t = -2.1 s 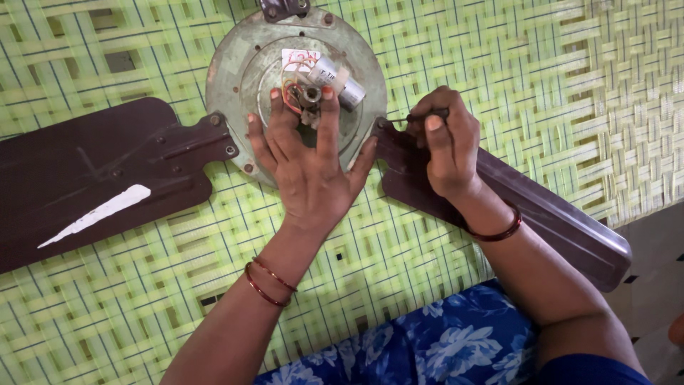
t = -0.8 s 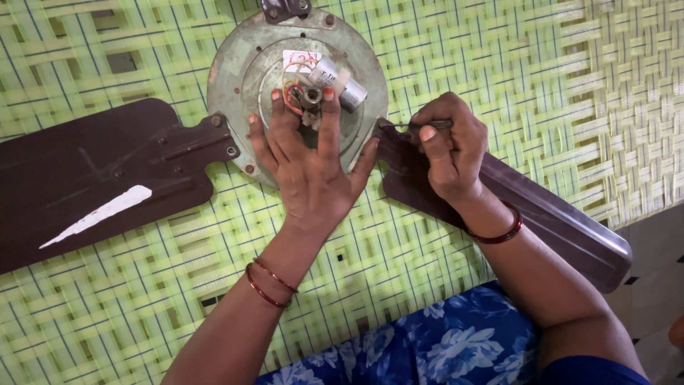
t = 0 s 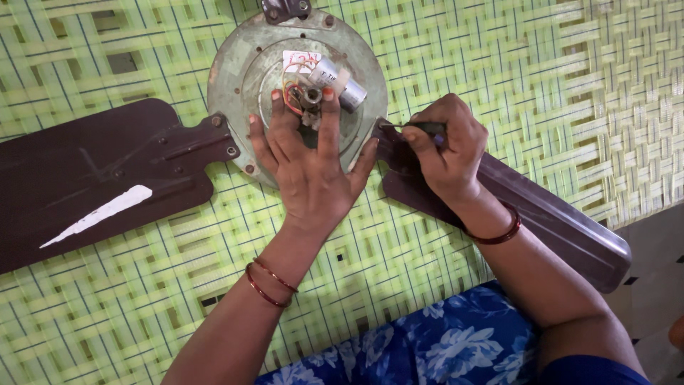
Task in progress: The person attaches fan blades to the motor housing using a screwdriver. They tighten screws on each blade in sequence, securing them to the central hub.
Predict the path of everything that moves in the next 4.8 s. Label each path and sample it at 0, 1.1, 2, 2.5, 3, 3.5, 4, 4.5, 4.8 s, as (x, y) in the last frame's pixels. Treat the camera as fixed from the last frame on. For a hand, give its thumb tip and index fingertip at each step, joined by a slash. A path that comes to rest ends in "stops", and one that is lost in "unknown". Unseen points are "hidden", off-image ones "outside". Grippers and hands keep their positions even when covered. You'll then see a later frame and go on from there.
right hand: (403, 126)/(420, 123) (415, 127)/(413, 125) (418, 126)/(416, 123) (396, 130)/(420, 128) (404, 127)/(405, 127) (435, 115)/(425, 111) (433, 127)/(428, 117) (414, 131)/(425, 120) (406, 131)/(418, 124)

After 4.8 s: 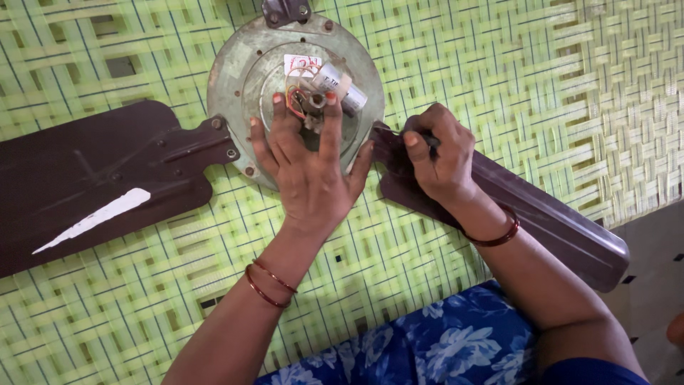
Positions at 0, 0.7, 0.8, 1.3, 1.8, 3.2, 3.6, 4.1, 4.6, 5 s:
small black-handled screwdriver: (411, 135) (414, 140) (414, 140) (413, 131) (409, 125) (403, 128) (397, 131) (406, 126) (407, 128) (403, 131)
right hand: (403, 132)/(415, 126) (414, 140)/(416, 128) (412, 142)/(414, 131) (412, 133)/(414, 129) (398, 119)/(415, 117) (403, 132)/(408, 129) (386, 136)/(413, 143) (399, 130)/(412, 119) (410, 132)/(412, 124) (409, 138)/(407, 126)

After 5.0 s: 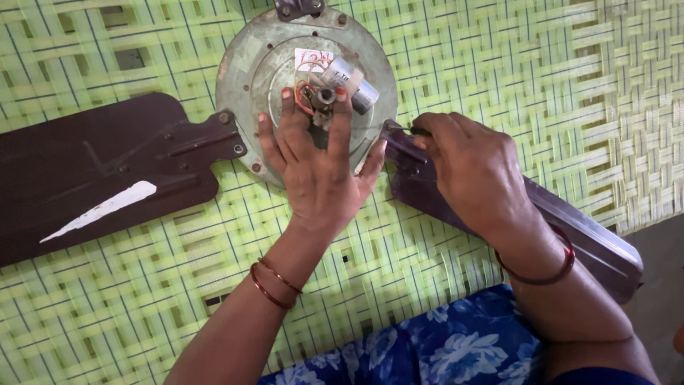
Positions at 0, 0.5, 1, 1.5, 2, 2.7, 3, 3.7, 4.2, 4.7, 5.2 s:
right hand: (421, 137)/(420, 125) (425, 140)/(420, 125) (422, 141)/(423, 127) (404, 139)/(427, 146) (418, 125)/(435, 134) (415, 144)/(420, 142) (411, 141)/(423, 140) (403, 135)/(413, 141) (414, 134)/(409, 133) (404, 128)/(417, 132) (410, 129)/(425, 132)

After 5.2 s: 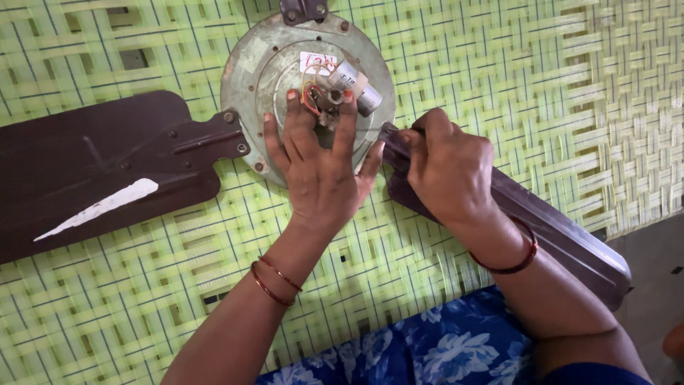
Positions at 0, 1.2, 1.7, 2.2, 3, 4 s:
right hand: (409, 130)/(424, 133) (408, 130)/(420, 133) (418, 120)/(426, 125) (412, 132)/(415, 129) (408, 139)/(412, 137) (415, 114)/(404, 109)

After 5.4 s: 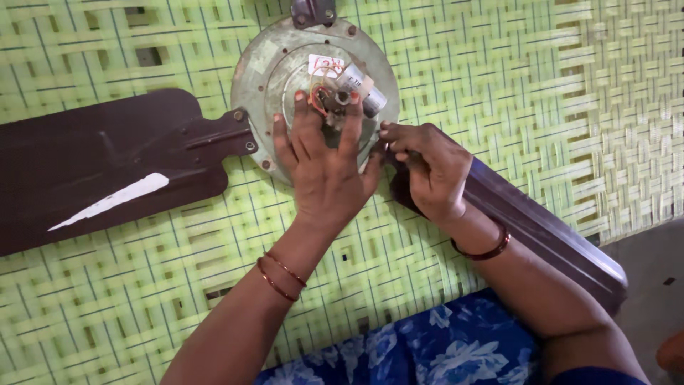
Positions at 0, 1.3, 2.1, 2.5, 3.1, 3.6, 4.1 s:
three-blade ceiling fan: (316, 101) (340, 89) (377, 90) (377, 87) (370, 95) (361, 95) (362, 93)
small black-handled screwdriver: (410, 153) (447, 115) (363, 138) (339, 142) (282, 101) (276, 111) (287, 117)
left hand: (379, 146)/(355, 97) (246, 126)/(236, 126) (296, 114)/(294, 110) (330, 156)/(341, 110) (290, 107)/(287, 89) (278, 110)/(280, 83) (287, 118)/(293, 90)
right hand: (410, 146)/(399, 146) (464, 109)/(454, 108) (367, 140)/(369, 130) (328, 147)/(350, 139) (412, 9)/(414, 2) outside/(405, 7) outside/(400, 7)

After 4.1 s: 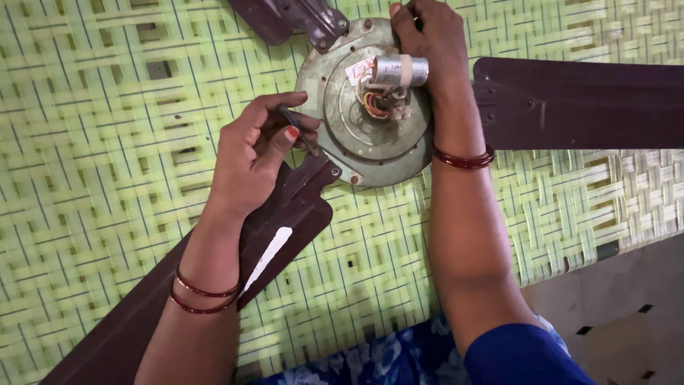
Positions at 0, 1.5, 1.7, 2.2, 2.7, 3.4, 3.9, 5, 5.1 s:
small black-handled screwdriver: (296, 127) (299, 137) (300, 135) (299, 133) (305, 138) (306, 143) stops
left hand: (296, 128)/(302, 102) (312, 143)/(317, 115) (314, 144)/(322, 119) (303, 136)/(319, 119) (303, 138)/(318, 130) (315, 150)/(309, 136) (314, 149)/(304, 130) (315, 151)/(305, 138) (315, 151)/(305, 138)

